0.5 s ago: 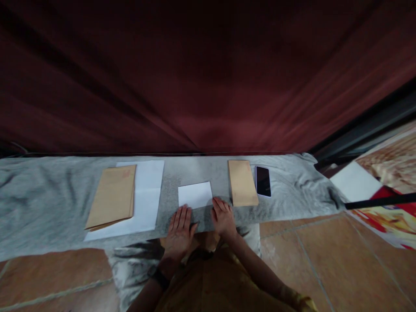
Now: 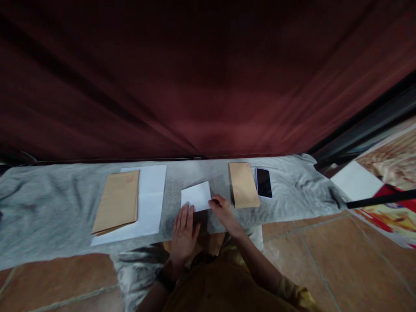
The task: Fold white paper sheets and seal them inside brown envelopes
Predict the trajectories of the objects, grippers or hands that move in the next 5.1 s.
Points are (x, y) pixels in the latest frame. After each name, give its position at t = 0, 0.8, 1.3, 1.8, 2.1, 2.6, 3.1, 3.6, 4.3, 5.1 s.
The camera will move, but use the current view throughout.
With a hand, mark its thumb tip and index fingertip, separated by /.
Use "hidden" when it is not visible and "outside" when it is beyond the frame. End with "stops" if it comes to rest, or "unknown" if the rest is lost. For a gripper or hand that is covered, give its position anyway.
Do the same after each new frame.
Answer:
left hand: (198, 223)/(194, 206) (185, 207)/(185, 209) (187, 210)/(186, 208) (188, 209)/(188, 200) (200, 207)/(196, 195) (194, 211)/(189, 197) (187, 215)/(183, 201) (203, 224)/(201, 209) (201, 233)/(196, 213) (200, 227)/(198, 211)
right hand: (210, 202)/(208, 203) (211, 206)/(211, 207) (211, 209)/(207, 200) (199, 223)/(197, 208) (201, 222)/(198, 209) (202, 206)/(200, 195) (209, 206)/(210, 193) (209, 207)/(210, 194) (202, 226)/(198, 212) (214, 226)/(210, 212)

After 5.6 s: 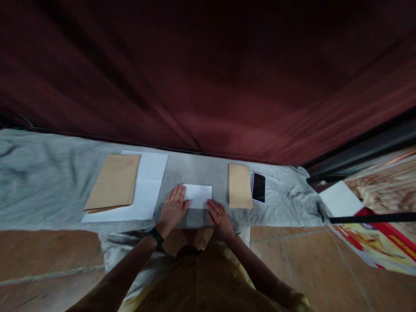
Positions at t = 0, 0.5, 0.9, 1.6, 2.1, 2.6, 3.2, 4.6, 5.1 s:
folded white paper: (197, 196) (197, 194) (201, 183) (191, 196) (195, 194) (197, 195) (195, 196) (191, 198) (191, 198)
brown envelope: (115, 181) (115, 181) (115, 181) (115, 181) (115, 181) (115, 181) (115, 181) (115, 181) (106, 184)
left hand: (190, 202)/(186, 188) (188, 202)/(184, 189) (198, 191)/(201, 188) (184, 189)/(183, 188) (186, 188)/(185, 183) (189, 198)/(191, 190) (190, 225)/(190, 208) (145, 187)/(138, 180) unknown
right hand: (209, 215)/(206, 203) (211, 191)/(209, 193) (201, 196)/(198, 193) (208, 197)/(207, 195) (200, 207)/(199, 197) (197, 215)/(198, 200) (205, 219)/(204, 204) (201, 204)/(201, 192) (201, 204)/(201, 192)

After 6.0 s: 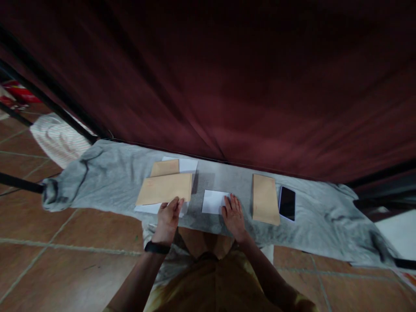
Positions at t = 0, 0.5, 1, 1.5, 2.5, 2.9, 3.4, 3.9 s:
brown envelope: (166, 189) (181, 190) (187, 190) (196, 202) (191, 207) (206, 215) (220, 220) (228, 230)
left hand: (179, 199)/(173, 203) (196, 204)/(189, 209) (208, 209)/(205, 211) (202, 215)/(202, 193) (192, 218)/(196, 195) (207, 225)/(217, 204) (219, 230)/(237, 218) (229, 238)/(250, 233)
right hand: (224, 209)/(225, 198) (207, 195)/(204, 195) (216, 196)/(217, 203) (219, 201)/(216, 203) (219, 204)/(216, 199) (232, 219)/(225, 223) unknown

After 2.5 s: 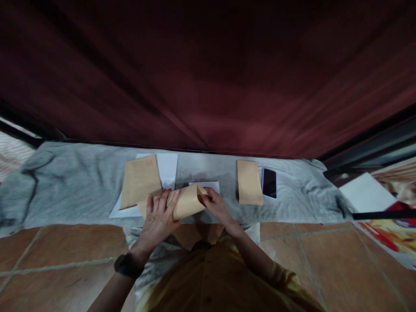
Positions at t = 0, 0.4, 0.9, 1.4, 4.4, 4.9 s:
brown envelope: (174, 204) (189, 210) (203, 213) (214, 220) (199, 218) (182, 208)
left hand: (176, 215)/(177, 191) (192, 219)/(200, 196) (205, 222)/(221, 207) (216, 227)/(235, 220) (199, 229)/(209, 207) (182, 217)/(188, 195)
right hand: (203, 196)/(200, 191) (216, 209)/(210, 214) unknown

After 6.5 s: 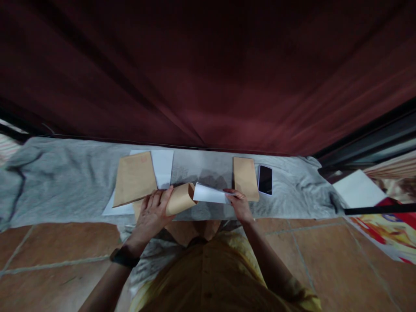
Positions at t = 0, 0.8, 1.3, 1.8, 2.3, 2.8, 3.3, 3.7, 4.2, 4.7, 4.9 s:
folded white paper: (204, 192) (209, 196) (210, 194) (212, 192) (214, 191) (215, 191) (217, 191) hidden hidden hidden hidden
brown envelope: (166, 203) (174, 201) (178, 201) (185, 201) (183, 200) (184, 199) (186, 197) (205, 172) (204, 175) (198, 177) (198, 177)
left hand: (171, 211)/(171, 188) (179, 208)/(183, 186) (184, 208)/(188, 187) (190, 209)/(194, 188) (189, 209)/(193, 187) (190, 208)/(195, 187) (191, 208)/(197, 186) (193, 196)/(184, 186) (203, 194)/(199, 193) (193, 196)/(191, 193) (190, 197)/(189, 192)

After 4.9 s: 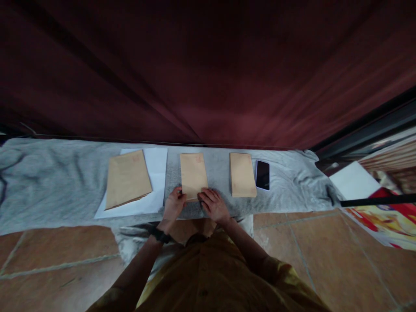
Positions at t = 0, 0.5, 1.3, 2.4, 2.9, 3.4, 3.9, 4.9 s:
left hand: (186, 196)/(185, 191) (190, 202)/(193, 197) (191, 208)/(198, 198) (196, 203)/(201, 198) (192, 201)/(197, 195) (187, 201)/(190, 196) (188, 199)/(190, 195) (189, 198)/(189, 195)
right hand: (203, 204)/(197, 195) (202, 198)/(198, 196) (206, 198)/(201, 196) (208, 199)/(202, 195) (207, 197)/(203, 195) (207, 195)/(205, 194) (207, 194)/(206, 193) (202, 208)/(199, 196)

